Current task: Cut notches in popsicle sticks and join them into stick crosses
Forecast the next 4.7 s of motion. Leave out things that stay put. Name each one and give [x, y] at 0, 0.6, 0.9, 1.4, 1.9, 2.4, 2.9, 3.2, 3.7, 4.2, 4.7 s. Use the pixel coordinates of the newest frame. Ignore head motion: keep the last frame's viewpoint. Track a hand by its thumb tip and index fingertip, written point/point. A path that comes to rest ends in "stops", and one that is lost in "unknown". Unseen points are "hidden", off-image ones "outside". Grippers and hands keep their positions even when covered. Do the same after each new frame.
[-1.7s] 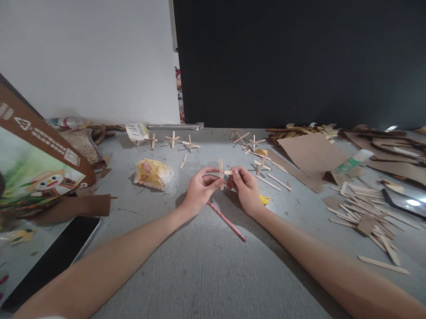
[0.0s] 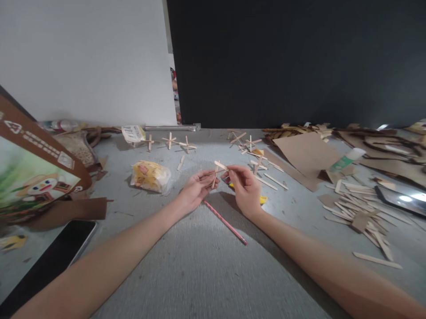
single popsicle stick: [224, 167] [218, 172] [219, 174] [222, 176] [231, 179] [228, 181] [227, 177] [228, 175] [228, 177] [222, 172] [213, 172]
popsicle stick cross: [216, 174] [218, 175] [219, 175] [221, 176] [229, 178] [227, 179] [225, 178] [224, 177] [223, 177] [205, 174] [202, 171]
left hand: [218, 176]/[215, 173] [221, 179]/[218, 176] [222, 180]/[212, 174] [226, 181]/[215, 172] [229, 185]/[223, 178] [227, 185]/[220, 173] [225, 183]/[220, 173] [224, 182]/[220, 170] [223, 181]/[223, 177] [203, 176]/[205, 167] [200, 170]/[208, 169]
right hand: [230, 172]/[227, 170] [222, 175]/[220, 173] [222, 175]/[220, 174] [224, 177]/[224, 177] [228, 177]/[229, 181] [227, 179]/[230, 181] [228, 175]/[227, 177] [229, 174]/[228, 176] [231, 173]/[230, 178] [231, 172]/[227, 172] [223, 176]/[222, 173]

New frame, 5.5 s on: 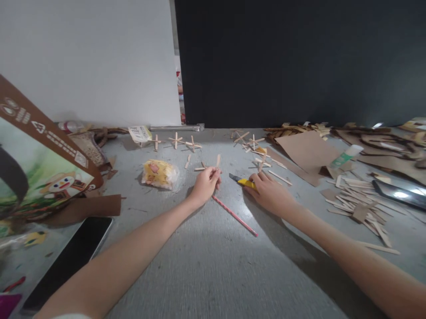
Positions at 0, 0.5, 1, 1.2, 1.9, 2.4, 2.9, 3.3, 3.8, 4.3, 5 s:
single popsicle stick: [218, 167] [222, 171] [227, 172] stops
left hand: [224, 168]/[220, 176] [223, 174]/[224, 179] [227, 176]/[227, 184] [227, 176]/[226, 185] [225, 178]/[223, 188] [223, 179]/[225, 186] [223, 178]/[226, 184] [226, 178]/[227, 186] [227, 176]/[227, 183] [226, 177]/[225, 186] [223, 178]/[224, 189]
right hand: [245, 186]/[249, 185] [248, 187]/[245, 177] [250, 189]/[242, 175] [250, 189]/[241, 176] stops

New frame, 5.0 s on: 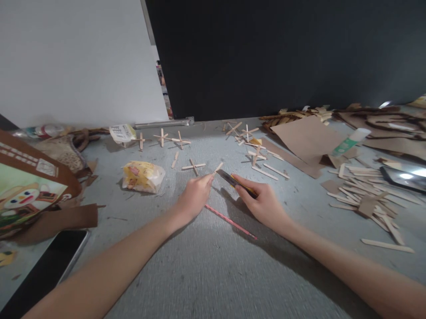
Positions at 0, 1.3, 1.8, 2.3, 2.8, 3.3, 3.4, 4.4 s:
yellow and black utility knife: [240, 186] [238, 183] [238, 183] [238, 184] [236, 189] [234, 190] [234, 190] [249, 194]
single popsicle stick: [215, 173] [214, 171] [214, 171] [214, 170] [212, 168] [211, 167] [212, 167] [225, 188]
left hand: [211, 179]/[213, 190] [211, 178]/[214, 185] [211, 177]/[213, 186] [212, 174]/[213, 184] [214, 171]/[214, 180] [217, 168]/[214, 178] [217, 167]/[215, 177] [228, 191]/[232, 196]
right hand: [236, 186]/[228, 176] [235, 184]/[226, 176] [235, 184]/[225, 176] [234, 182]/[225, 176] [230, 185]/[231, 194] [227, 190]/[229, 196] [227, 189]/[230, 196] [238, 191]/[230, 188]

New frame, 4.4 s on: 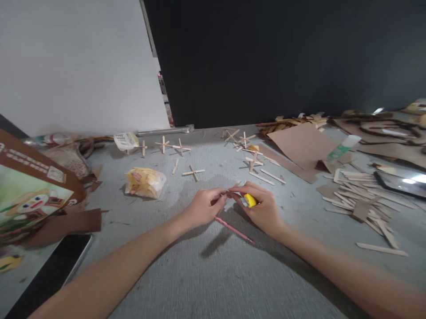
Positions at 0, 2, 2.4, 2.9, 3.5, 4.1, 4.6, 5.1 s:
yellow and black utility knife: [247, 199] hidden hidden hidden [247, 185] [257, 206] stops
single popsicle stick: [224, 193] [216, 180] [216, 180] [216, 179] [214, 178] [221, 184] stops
left hand: [227, 196]/[231, 201] [219, 182]/[220, 189] [218, 182]/[220, 190] [219, 182]/[220, 190] [216, 181]/[218, 185] [220, 188]/[223, 194] [221, 189]/[221, 197] [222, 191]/[223, 196]

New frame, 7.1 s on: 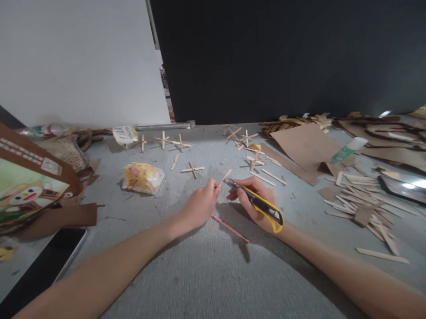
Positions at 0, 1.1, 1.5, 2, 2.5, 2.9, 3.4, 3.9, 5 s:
yellow and black utility knife: [260, 205] [257, 206] [258, 207] [255, 206] [257, 205] [255, 205] [254, 207] [250, 210] [248, 214]
single popsicle stick: [222, 181] [221, 181] [222, 179] [221, 180] [221, 181] [220, 178] [219, 176] [219, 176] [230, 189]
left hand: [218, 188]/[218, 194] [217, 188]/[216, 194] [218, 188]/[216, 193] [217, 188]/[216, 193] [218, 188]/[217, 194] [218, 184]/[219, 188] [223, 180]/[221, 184] [223, 180]/[221, 185] [228, 196]/[227, 199]
right hand: [236, 190]/[234, 186] [235, 191]/[233, 187] [236, 191]/[233, 186] [233, 191]/[232, 187] [233, 190]/[232, 187] [232, 192]/[231, 185] [229, 198]/[231, 184] [228, 201]/[230, 187] [234, 191]/[227, 188]

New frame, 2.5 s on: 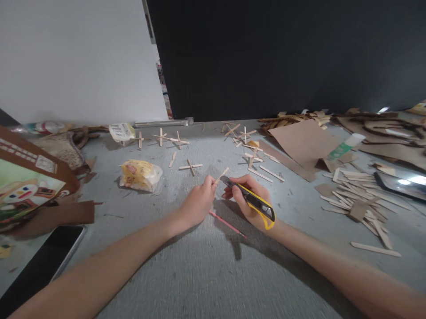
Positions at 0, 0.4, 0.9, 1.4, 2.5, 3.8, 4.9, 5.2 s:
yellow and black utility knife: [254, 202] [253, 201] [251, 203] [247, 206] [245, 210] [240, 210] stops
single popsicle stick: [219, 178] [218, 175] [217, 173] [217, 173] [227, 186] [227, 190] [224, 184] [225, 184]
left hand: [215, 185]/[215, 191] [216, 181]/[216, 186] [221, 177]/[218, 181] [220, 177]/[219, 182] [225, 193]/[225, 196] [227, 194]/[227, 197] [226, 198]/[229, 199] [227, 196]/[227, 201]
right hand: [231, 187]/[230, 185] [230, 189]/[229, 182] [226, 195]/[228, 181] [226, 197]/[228, 184] [232, 188]/[225, 185] [231, 190]/[228, 191] [227, 189]/[226, 194] [227, 189]/[227, 196]

